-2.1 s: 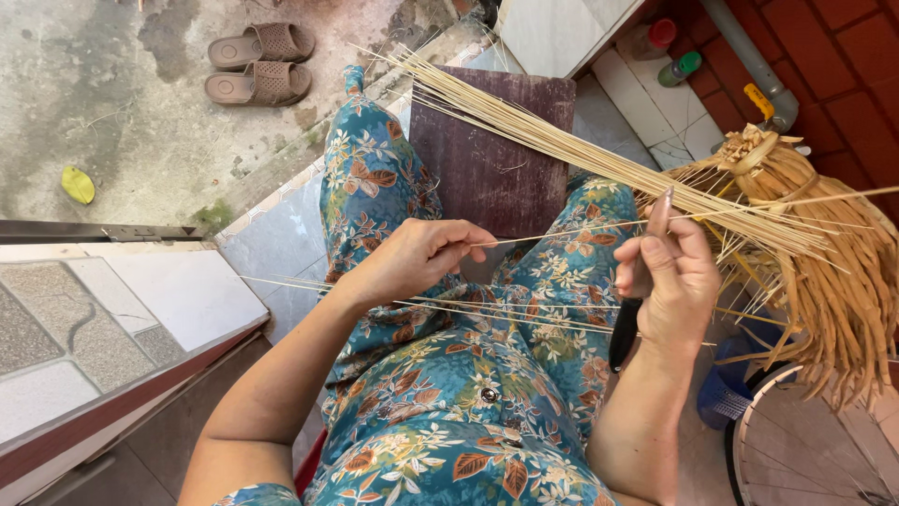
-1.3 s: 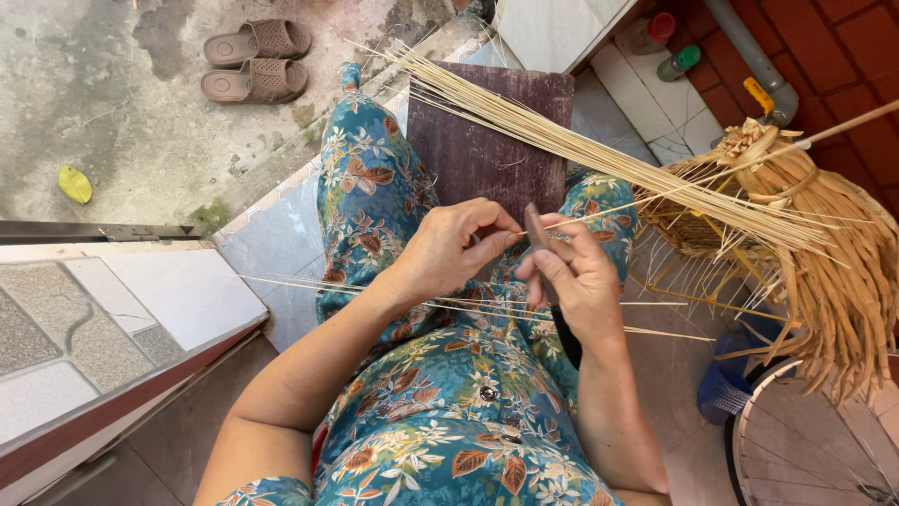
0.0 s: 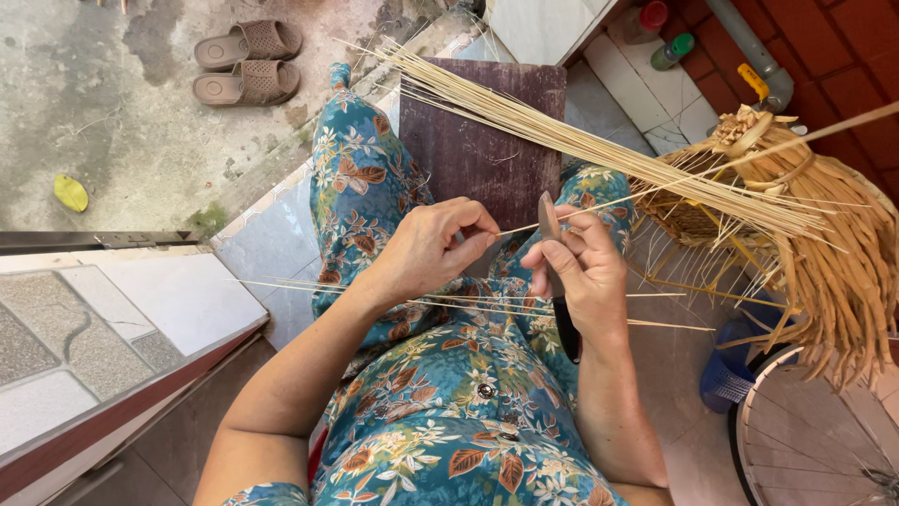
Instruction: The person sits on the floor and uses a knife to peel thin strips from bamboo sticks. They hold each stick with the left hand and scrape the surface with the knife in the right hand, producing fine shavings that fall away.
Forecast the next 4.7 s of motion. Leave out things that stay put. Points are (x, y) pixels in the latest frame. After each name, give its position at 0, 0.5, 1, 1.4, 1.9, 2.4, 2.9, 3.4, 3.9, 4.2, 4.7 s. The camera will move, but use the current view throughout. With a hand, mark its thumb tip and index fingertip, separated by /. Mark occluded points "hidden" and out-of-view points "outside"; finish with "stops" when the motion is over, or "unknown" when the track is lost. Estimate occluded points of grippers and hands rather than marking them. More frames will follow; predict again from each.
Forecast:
black-handled knife: (558, 277) (583, 271) (579, 271) (619, 267) (590, 271) (565, 276) (641, 271) (578, 282) (714, 284) (786, 304) (648, 273)
thin bamboo stick: (695, 177) (684, 200) (675, 205) (677, 204) (681, 202) (570, 213) (522, 221) (523, 219) (531, 198) (514, 258) (492, 264)
left hand: (489, 239)/(488, 231) (471, 228)/(471, 220) (498, 244)/(506, 197) (489, 231)/(493, 226) (479, 230)/(481, 226) (498, 237)/(503, 219) (464, 235)/(468, 229) (467, 232)/(471, 226) (470, 220)/(477, 214) (496, 261)/(501, 253) (531, 157)/(530, 148)
right hand: (554, 241)/(559, 213) (588, 235)/(594, 208) (581, 232)/(591, 203) (627, 222)/(639, 195) (597, 228)/(602, 203) (571, 234)/(573, 210) (656, 227)/(659, 206) (584, 238)/(587, 202) (759, 248)/(774, 227) (846, 288)/(860, 271) (675, 237)/(683, 210)

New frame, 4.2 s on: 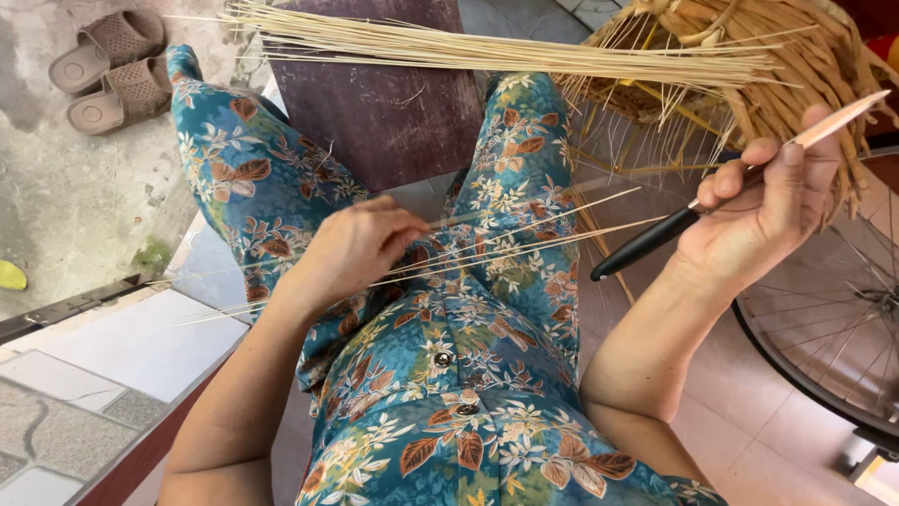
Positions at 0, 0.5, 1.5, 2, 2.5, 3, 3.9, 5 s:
black-handled knife: (737, 186) (579, 198) (519, 224) (513, 219) (485, 202) (599, 169) (500, 209) (507, 216)
thin bamboo stick: (435, 225) (423, 239) stops
thin bamboo stick: hidden hidden hidden (459, 81) (459, 171) (413, 181) (485, 173) (477, 171)
left hand: (415, 236)/(420, 224) (433, 103)/(430, 93) (428, 63)/(425, 63) (419, 98)/(416, 92) (407, 203)/(409, 195) (350, 204)/(354, 200) (432, 202)/(433, 195) (421, 195)/(423, 188)
right hand: (797, 148)/(810, 123) (596, 149)/(598, 115) (527, 202)/(501, 187) (508, 215)/(494, 170) (479, 196)/(473, 155) (595, 156)/(604, 118) (498, 205)/(492, 163) (509, 214)/(505, 157)

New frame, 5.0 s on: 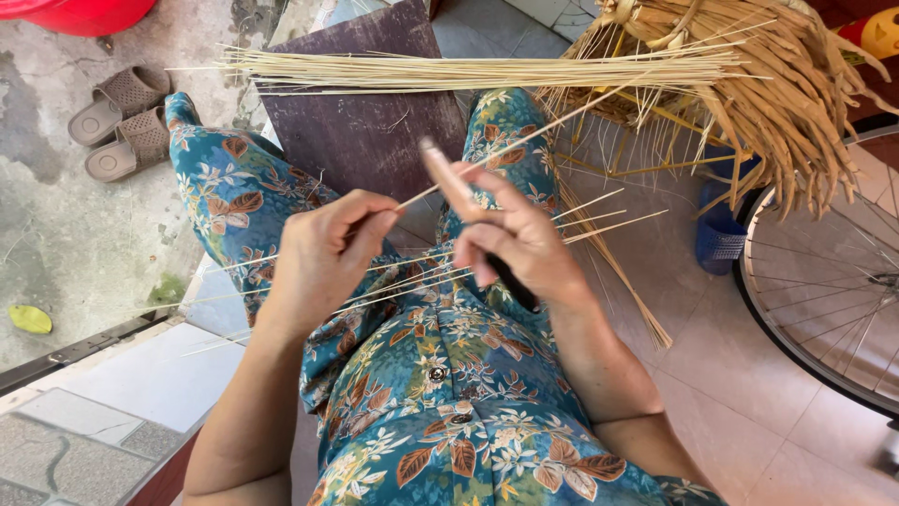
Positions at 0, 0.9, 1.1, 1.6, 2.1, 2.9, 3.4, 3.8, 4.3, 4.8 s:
black-handled knife: (478, 225) (639, 166) (621, 167) (480, 215) (613, 165) (501, 195) (489, 210) (526, 188) (544, 181) (489, 215)
thin bamboo stick: (441, 186) (376, 187) (375, 168) (424, 190) (389, 190) (433, 187) (451, 180) (475, 163) (509, 152) (567, 135)
left hand: (386, 215)/(389, 208) (313, 214)/(319, 209) (324, 205)/(329, 201) (376, 215)/(381, 209) (325, 219)/(330, 213) (380, 216)/(386, 211) (395, 214)/(399, 206) (370, 217)/(372, 211) (365, 229)/(369, 226) (396, 227)/(401, 219)
right hand: (477, 223)/(469, 168) (640, 146)/(657, 102) (612, 153)/(633, 99) (469, 212)/(458, 165) (609, 151)/(618, 108) (496, 195)/(492, 153) (492, 201)/(485, 150) (513, 186)/(515, 133) (534, 172)/(531, 136) (496, 201)/(488, 158)

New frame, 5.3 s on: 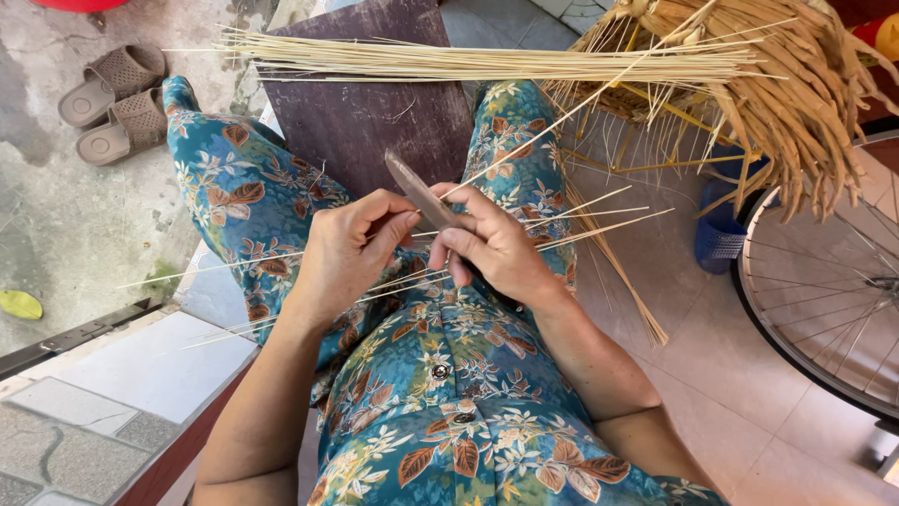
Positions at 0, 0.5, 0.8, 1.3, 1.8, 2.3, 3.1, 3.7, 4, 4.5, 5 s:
black-handled knife: (449, 229) (583, 169) (522, 199) (456, 222) (599, 165) (503, 195) (524, 191) (474, 207) (559, 185) (646, 170) (494, 209)
thin bamboo stick: (562, 121) (578, 133) (590, 115) (582, 102) (579, 135) (528, 145) (519, 155) (539, 126) (546, 150) (467, 127) (520, 158)
left hand: (409, 220)/(411, 213) (372, 231)/(376, 229) (408, 224)/(411, 218) (407, 219)/(411, 212) (364, 225)/(369, 219) (364, 227)/(372, 221) (334, 234)/(340, 228) (402, 220)/(409, 201) (375, 220)/(386, 210) (300, 221)/(314, 215) (379, 223)/(388, 216)
right hand: (451, 227)/(437, 190) (574, 162)/(574, 131) (514, 197)/(510, 152) (457, 223)/(445, 187) (588, 157)/(588, 118) (501, 196)/(494, 154) (526, 191)/(519, 151) (478, 204)/(466, 162) (552, 174)/(547, 141) (642, 161)/(660, 113) (490, 206)/(480, 168)

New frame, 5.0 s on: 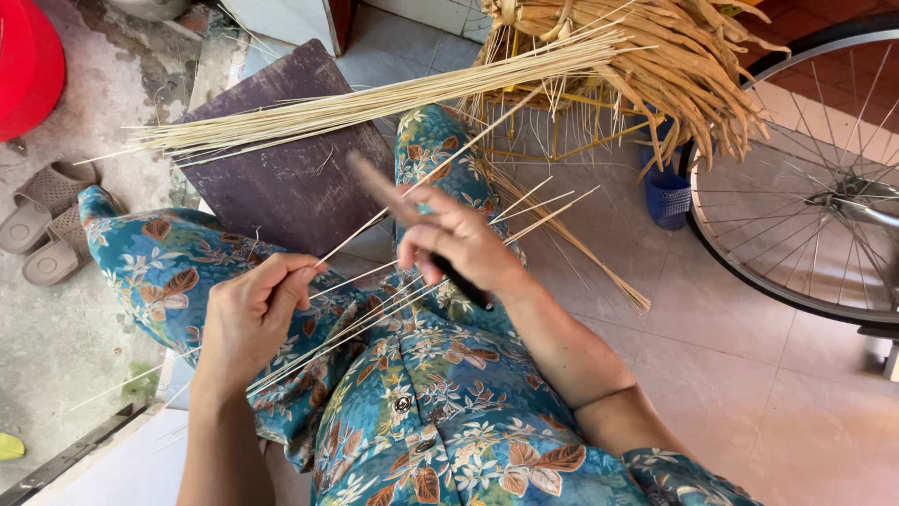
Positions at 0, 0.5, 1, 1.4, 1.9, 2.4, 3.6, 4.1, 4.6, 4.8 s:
black-handled knife: (419, 231) (548, 161) (393, 252) (484, 186) (484, 189) (401, 250) (618, 155) (583, 169) (427, 243) (430, 246)
thin bamboo stick: (428, 177) (393, 193) (437, 172) (417, 185) (382, 128) (404, 165) (376, 196) (380, 264) (352, 335) (352, 335)
left hand: (308, 272)/(316, 263) (233, 297)/(245, 289) (315, 270)/(323, 262) (271, 292)/(280, 285) (277, 255)/(287, 248) (323, 243)/(326, 233) (283, 268)/(286, 260) (367, 311)/(358, 270) (320, 254)/(319, 219) (285, 152)/(284, 122)
right hand: (413, 229)/(396, 196) (539, 151)/(539, 110) (391, 253)/(365, 213) (478, 179)/(469, 147) (481, 187)/(470, 154) (402, 257)/(398, 175) (622, 143)/(644, 105) (580, 148)/(578, 128) (409, 234)/(400, 224) (413, 237)/(403, 234)

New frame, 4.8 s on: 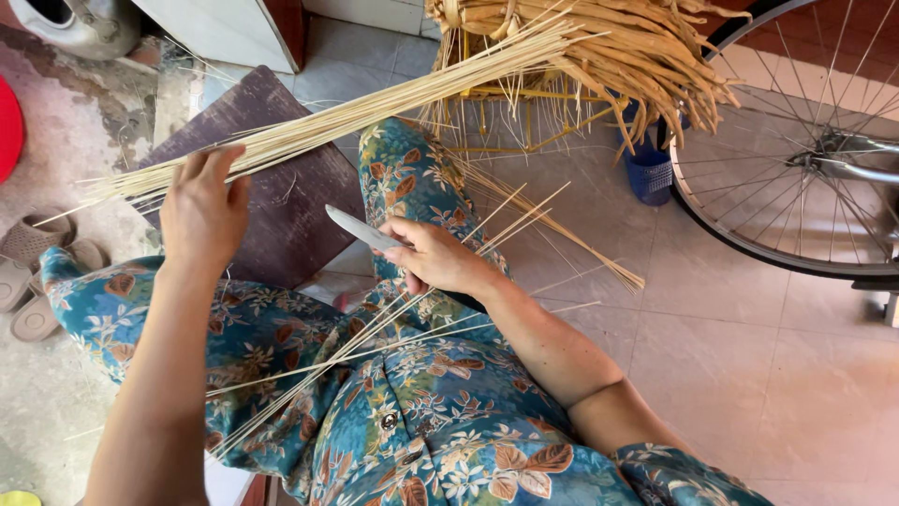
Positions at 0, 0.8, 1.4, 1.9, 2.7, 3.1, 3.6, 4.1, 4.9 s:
black-handled knife: (405, 257) (407, 248) (413, 248) (467, 5) (449, 147) (441, 219) (416, 239) (422, 238) (424, 240)
left hand: (246, 182)/(240, 152) (252, 167)/(243, 168) (274, 174)/(247, 126) (271, 152)/(264, 122) (274, 145)/(266, 114) (288, 127)/(279, 111) (359, 118)/(351, 102) (382, 107)/(372, 108) (437, 139)/(429, 109)
right hand: (386, 251)/(377, 248) (395, 245)/(382, 242) (400, 241)/(386, 232) (435, 38)/outside outside/(482, 16) (412, 193)/(397, 181) (387, 227)/(373, 219) (393, 226)/(376, 218) (399, 226)/(377, 213)

